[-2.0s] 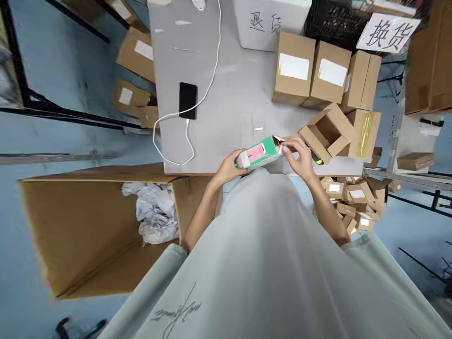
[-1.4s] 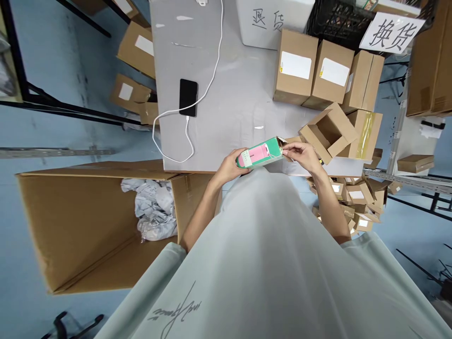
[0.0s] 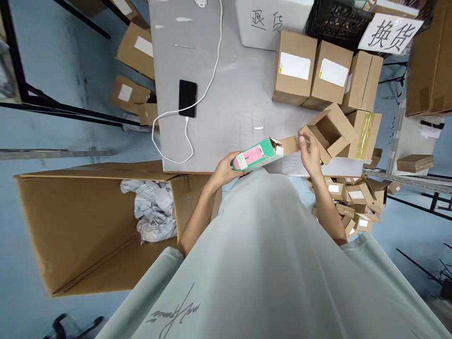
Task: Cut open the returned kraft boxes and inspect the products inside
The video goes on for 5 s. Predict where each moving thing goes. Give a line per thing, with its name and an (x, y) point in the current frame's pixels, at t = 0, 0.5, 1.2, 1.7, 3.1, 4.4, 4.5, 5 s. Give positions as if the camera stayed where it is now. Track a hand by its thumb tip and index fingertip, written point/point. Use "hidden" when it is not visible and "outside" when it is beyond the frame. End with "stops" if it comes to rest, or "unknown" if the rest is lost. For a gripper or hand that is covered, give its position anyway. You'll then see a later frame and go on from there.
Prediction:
green and pink product box: (255, 155) (258, 157) (267, 154) (268, 148) (266, 145) (265, 148) (264, 150) (264, 138)
left hand: (248, 172)/(244, 153) (248, 172)/(247, 154) (254, 178)/(257, 155) (256, 164)/(257, 145) (260, 167)/(257, 147) (244, 163)/(257, 153) (245, 164)/(256, 154) (251, 155)/(254, 136)
right hand: (299, 138)/(296, 133) (277, 148)/(280, 146) (284, 137)/(278, 130) (265, 125)/(266, 125) (274, 130)/(274, 121) (280, 132)/(275, 123) (275, 134)/(275, 123) (269, 137)/(279, 122)

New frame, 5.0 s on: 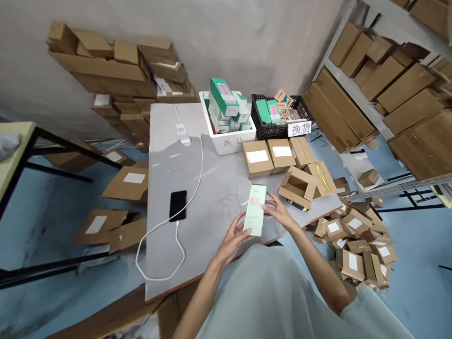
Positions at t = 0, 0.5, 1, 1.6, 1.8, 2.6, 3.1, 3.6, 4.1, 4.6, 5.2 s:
green and pink product box: (255, 209) (280, 160) (286, 113) (282, 109) stops
open empty kraft box: (297, 188) (297, 188) (297, 188) (297, 188) (298, 185) (304, 190) (338, 214) (391, 235) (416, 243) hidden hidden
left hand: (252, 228)/(248, 211) (286, 173)/(275, 162) (291, 120)/(285, 114) (282, 156)/(276, 159) (283, 180)/(276, 182) (290, 202)/(283, 190) (325, 221)/(315, 202) (380, 233)/(375, 222) (401, 236)/(395, 229) (338, 199)/(327, 204) (307, 200)/(302, 202)
right hand: (260, 208)/(263, 193) (291, 173)/(285, 163) (296, 116)/(292, 116) (306, 153)/(300, 155) (318, 174)/(313, 176) (311, 217)/(317, 194) (348, 240)/(350, 229) (404, 255)/(405, 257) (418, 261)/(409, 261) (366, 210)/(358, 210) (326, 185)/(329, 182)

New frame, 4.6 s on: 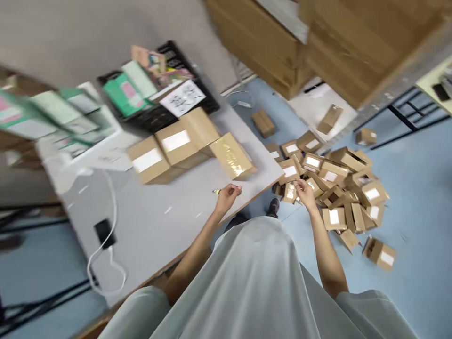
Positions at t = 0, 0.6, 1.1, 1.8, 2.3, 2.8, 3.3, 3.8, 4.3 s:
kraft box with yellow tape: (232, 157) (229, 158) (227, 159) (198, 182) (161, 223) (158, 229) (148, 228) (142, 203) (139, 212)
left hand: (241, 186)/(237, 192) (187, 206)/(195, 205) (184, 211)/(188, 208) (181, 207)/(185, 202) (123, 240)/(134, 237) (136, 257)/(140, 253) (130, 255)/(140, 242) (126, 229)/(133, 220) (123, 236)/(129, 230)
right hand: (293, 183)/(292, 180) (233, 168)/(248, 158) (223, 181)/(242, 164) (205, 201)/(218, 175) (166, 232)/(168, 206) unknown

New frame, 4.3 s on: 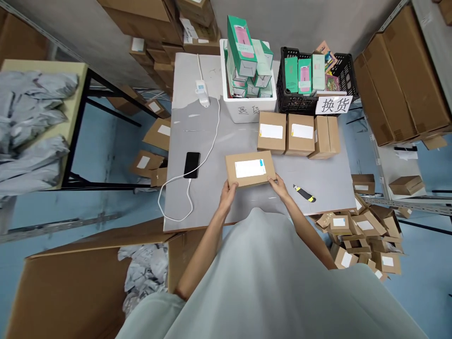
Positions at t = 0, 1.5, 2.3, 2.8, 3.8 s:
kraft box with yellow tape: (250, 169) (311, 167) (274, 171) (255, 189) (255, 195)
left hand: (237, 182)/(235, 177) (292, 176)/(289, 168) (258, 186)/(256, 178) (234, 198)/(232, 192) (235, 197)/(234, 193)
right hand: (271, 176)/(270, 174) (326, 180)/(324, 179) (291, 182)/(291, 177) (275, 194)/(276, 187) (273, 188)/(274, 187)

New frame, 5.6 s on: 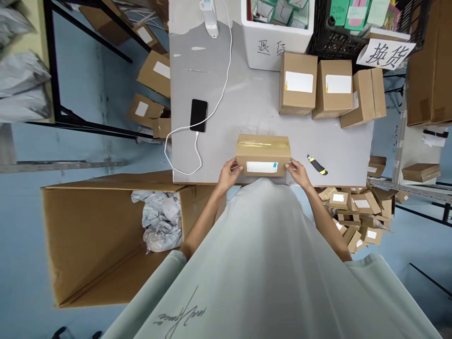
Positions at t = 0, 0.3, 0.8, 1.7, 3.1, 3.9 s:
kraft box with yellow tape: (263, 156) (261, 155) (262, 155) (283, 151) (258, 147) (271, 147)
left hand: (243, 167)/(239, 157) (242, 158)/(240, 155) (252, 171)/(244, 157) (274, 164)/(272, 151) (238, 151)/(238, 149) (249, 136)/(247, 139)
right hand: (285, 165)/(284, 158) (282, 159)/(282, 152) (278, 172)/(278, 162) unknown

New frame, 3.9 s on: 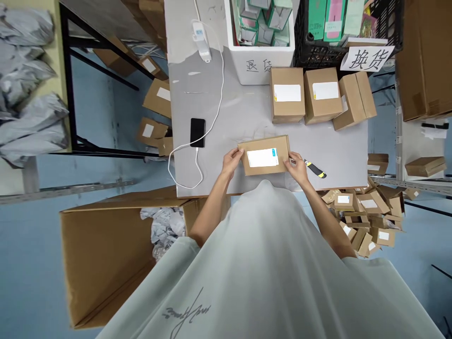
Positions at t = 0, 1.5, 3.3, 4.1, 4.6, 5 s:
kraft box with yellow tape: (266, 155) (262, 167) (269, 167) (268, 166) (271, 169) (278, 170)
black and yellow utility knife: (315, 169) (280, 160) (247, 167) (274, 169) (288, 170) (300, 176)
left hand: (244, 148)/(242, 150) (248, 172)/(247, 161) (251, 173)/(247, 164) (250, 172)/(244, 163) (253, 172)/(248, 162) (267, 173)/(260, 160)
right hand: (283, 158)/(284, 152) (278, 164)/(277, 158) (249, 175)/(251, 171) unknown

